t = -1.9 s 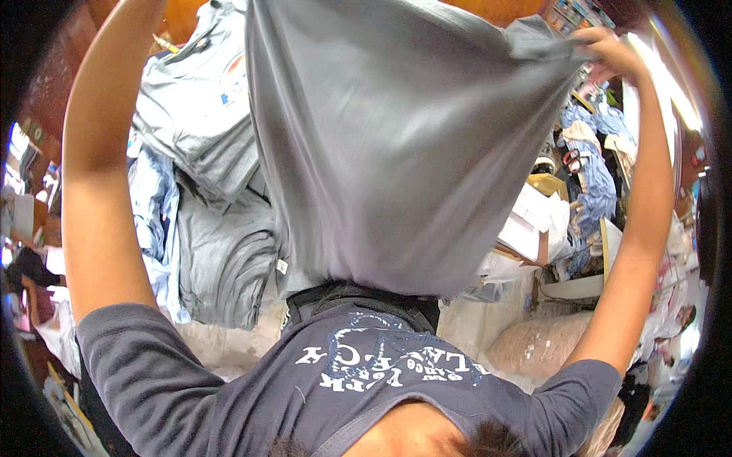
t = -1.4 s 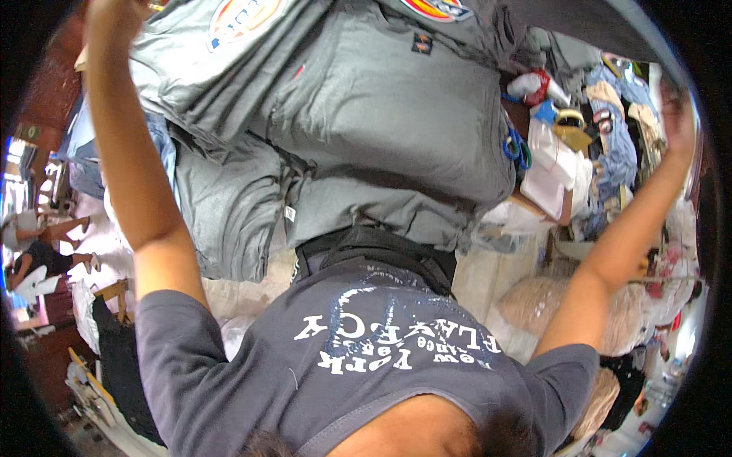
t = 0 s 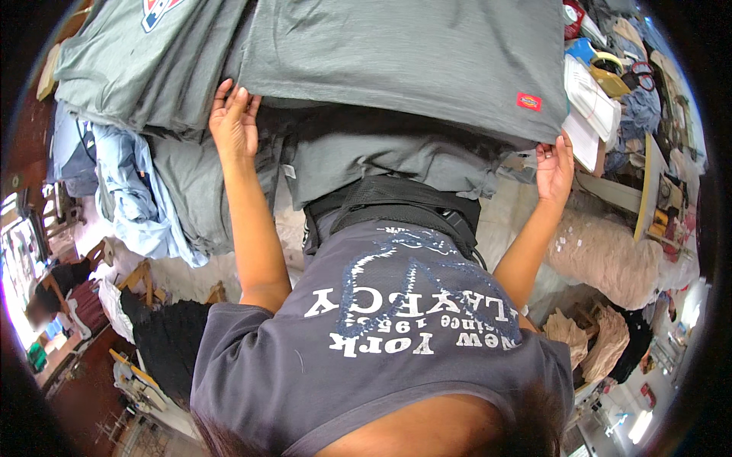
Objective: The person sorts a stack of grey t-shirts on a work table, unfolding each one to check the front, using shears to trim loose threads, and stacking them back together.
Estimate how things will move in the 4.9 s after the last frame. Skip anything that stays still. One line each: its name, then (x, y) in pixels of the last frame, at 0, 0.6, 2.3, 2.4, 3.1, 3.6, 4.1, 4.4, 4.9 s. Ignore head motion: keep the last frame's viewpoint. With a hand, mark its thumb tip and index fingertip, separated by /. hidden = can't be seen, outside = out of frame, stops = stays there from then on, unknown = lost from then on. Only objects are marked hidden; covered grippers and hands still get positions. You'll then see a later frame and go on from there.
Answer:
grey sleeveless shirt with large Dickies logo: (400, 55) (416, 64) (407, 70) (401, 113) (421, 130) (411, 256) (394, 104) stops
left hand: (242, 94)/(230, 84) (228, 90)/(238, 86) (256, 69)/(244, 53) (237, 127)/(230, 110) (355, 99)/(390, 110) (59, 240)/(56, 215) outside outside outside
right hand: (562, 142)/(561, 131) (574, 151)/(557, 136) (551, 98)/(559, 94) (546, 166)/(548, 163) (524, 93)/(492, 83) (677, 303)/(691, 303) (518, 2)/outside (532, 11)/(521, 21) outside

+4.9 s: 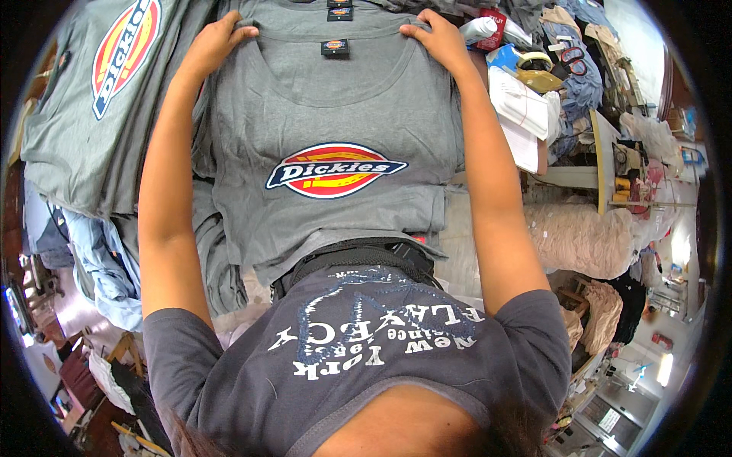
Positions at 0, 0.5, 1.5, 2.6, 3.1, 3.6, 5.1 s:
left hand: (259, 31)/(239, 24) (231, 69)/(214, 63) (194, 199)/(198, 208) (196, 194)/(186, 188) (385, 172)/(393, 133) unknown
right hand: (403, 32)/(419, 22) (444, 75)/(453, 66) (470, 187)/(470, 174) (459, 188)/(466, 179) (404, 82)/(412, 57) (396, 47)/(412, 37) (415, 29)/(424, 21)

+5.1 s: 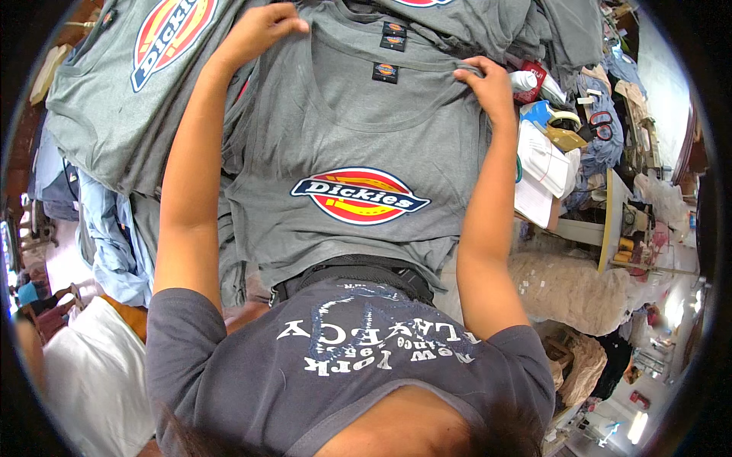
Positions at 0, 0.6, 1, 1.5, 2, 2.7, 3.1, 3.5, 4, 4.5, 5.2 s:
grey sleeveless shirt with large Dickies logo: (358, 177) (365, 164) (359, 178) (350, 169) (352, 168) (357, 171) (362, 165) (358, 166) (348, 158) (370, 167) (368, 169)
left hand: (302, 27)/(289, 24) (159, 1)/outside (307, 35)/(302, 26) (431, 218)/(452, 169) (430, 229)/(452, 171) (290, 24)/(278, 23) (288, 9)/(279, 7) (296, 25)/(285, 19) (439, 207)/(454, 160) (399, 118)/(412, 93) (253, 116)/(241, 112)
right hand: (458, 70)/(468, 63) (622, 125)/(602, 105) (458, 72)/(465, 74) (456, 69)/(466, 72) (455, 55)/(468, 62) (453, 54)/(463, 60) (478, 50)/(490, 56) (449, 53)/(464, 60) (466, 44)/(470, 45) (477, 60)/(483, 56) (470, 223)/(471, 216)

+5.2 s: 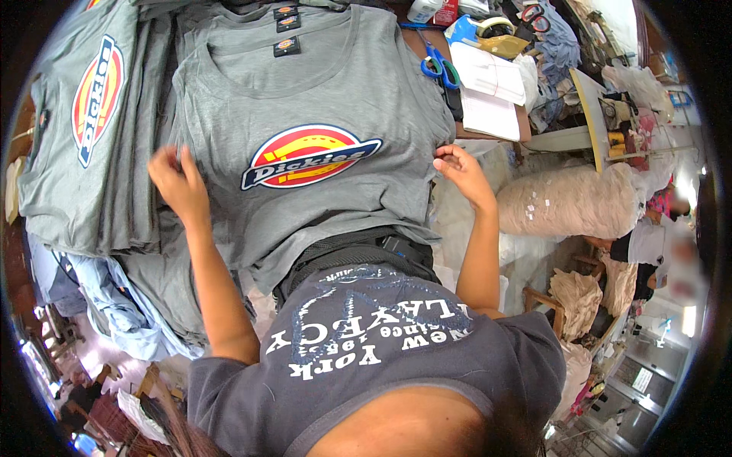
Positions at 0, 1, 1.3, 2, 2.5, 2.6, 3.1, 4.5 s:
grey sleeveless shirt with large Dickies logo: (311, 149) (307, 161) (313, 171) (310, 161) stops
left hand: (187, 146)/(177, 147) (179, 213)/(177, 228) (176, 222)/(173, 230) (250, 141)/(239, 118) (223, 78)/(213, 63) (218, 65)/(208, 55) (204, 51)/(194, 59) (185, 177)/(169, 168)
right hand: (437, 162)/(437, 156) (460, 153)/(461, 159) (464, 169)/(468, 170) (331, 143)/(331, 112) (363, 51)/(368, 28) (365, 41)/(368, 21) (367, 23)/(376, 20) (445, 128)/(444, 122)

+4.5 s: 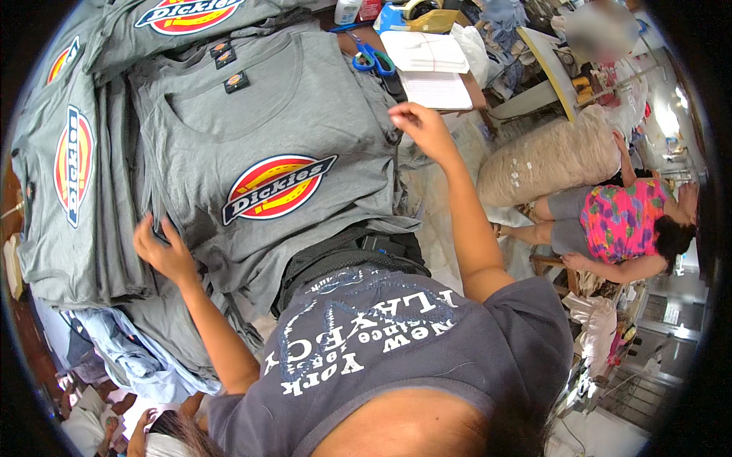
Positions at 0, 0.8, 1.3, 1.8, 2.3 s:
grey sleeveless shirt with large Dickies logo: (274, 177) (276, 169) (291, 225) outside (252, 151)
left hand: (165, 218)/(149, 212) (196, 255)/(190, 243) (84, 258)/(73, 243) (70, 219)/(60, 213) (138, 269)/(133, 258)
right hand: (395, 116)/(393, 111) (385, 163)/(389, 154) (521, 69)/(504, 51) outside (420, 73)/(428, 55)

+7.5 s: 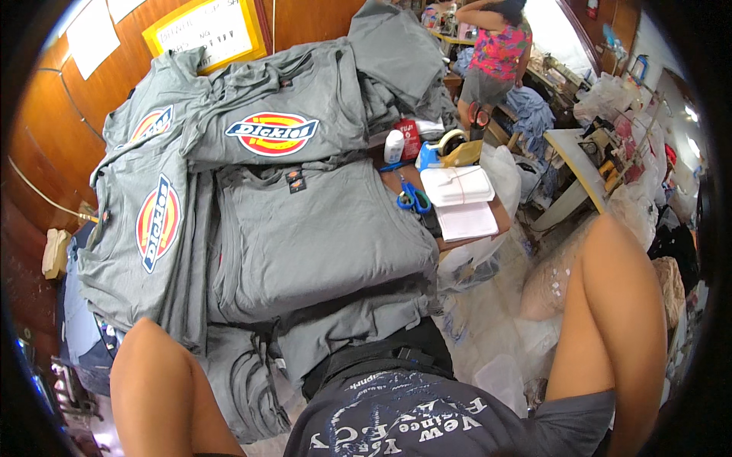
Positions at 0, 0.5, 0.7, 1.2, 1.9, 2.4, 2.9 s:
plain grey sleeveless shirt with small neck label: (320, 251) (320, 251) (320, 251) (320, 251) (320, 276) (311, 280) (311, 213)

